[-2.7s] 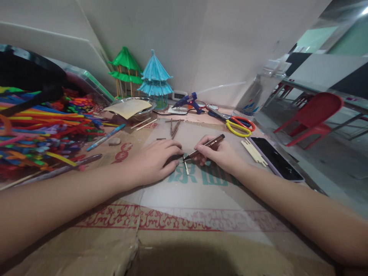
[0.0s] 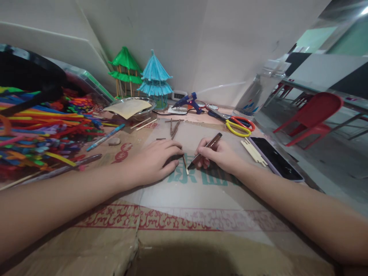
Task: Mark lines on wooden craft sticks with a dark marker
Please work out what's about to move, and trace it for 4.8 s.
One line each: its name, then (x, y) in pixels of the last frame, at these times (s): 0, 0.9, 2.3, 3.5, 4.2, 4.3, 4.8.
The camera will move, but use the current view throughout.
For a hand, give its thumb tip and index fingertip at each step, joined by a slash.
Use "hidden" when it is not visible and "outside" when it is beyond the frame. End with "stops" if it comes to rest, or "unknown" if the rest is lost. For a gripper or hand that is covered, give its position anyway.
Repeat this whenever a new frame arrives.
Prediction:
right hand: (194, 150)/(200, 155) (194, 145)/(194, 149) (193, 146)/(193, 151) (193, 152)/(195, 158) (194, 147)/(194, 152) (194, 144)/(193, 149) (192, 147)/(193, 153)

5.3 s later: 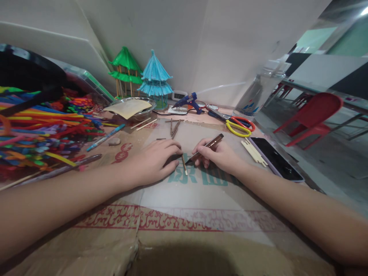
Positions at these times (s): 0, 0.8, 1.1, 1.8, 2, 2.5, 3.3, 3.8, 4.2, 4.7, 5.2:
right hand: (193, 149)/(195, 155) (193, 151)/(194, 156) (193, 151)/(194, 157) (193, 151)/(195, 158) (194, 145)/(194, 149) (193, 143)/(192, 147) (193, 145)/(191, 147) (194, 147)/(193, 151) (193, 146)/(193, 149) (194, 149)/(193, 153) (194, 150)/(193, 154)

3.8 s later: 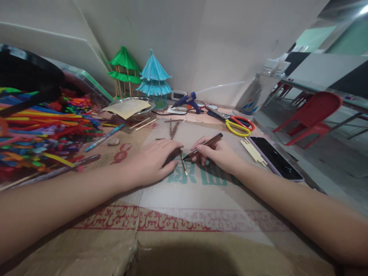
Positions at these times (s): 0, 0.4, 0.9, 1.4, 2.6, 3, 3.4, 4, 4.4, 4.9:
left hand: (176, 161)/(182, 149) (178, 161)/(182, 153) (178, 161)/(182, 153) (178, 161)/(181, 154) (176, 161)/(182, 155) (178, 161)/(181, 154) (178, 161)/(181, 155) stops
right hand: (194, 147)/(192, 151) (193, 146)/(192, 149) (193, 149)/(192, 152) (193, 150)/(193, 154) (193, 145)/(192, 148) (192, 147)/(192, 152) (191, 149)/(192, 154) (192, 151)/(193, 154) (191, 153)/(195, 154) (191, 157)/(196, 159)

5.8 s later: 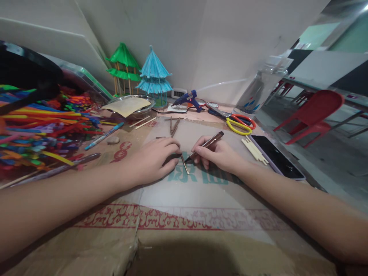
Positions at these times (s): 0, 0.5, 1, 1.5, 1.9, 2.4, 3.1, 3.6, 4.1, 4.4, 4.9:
right hand: (191, 150)/(194, 152) (191, 154)/(196, 157) (191, 156)/(195, 158) (191, 155)/(196, 158) (192, 148)/(196, 152) (190, 155)/(196, 158) (191, 152)/(196, 154) (191, 155)/(195, 158) (190, 158)/(197, 160) (191, 155)/(197, 158) (191, 154)/(196, 157)

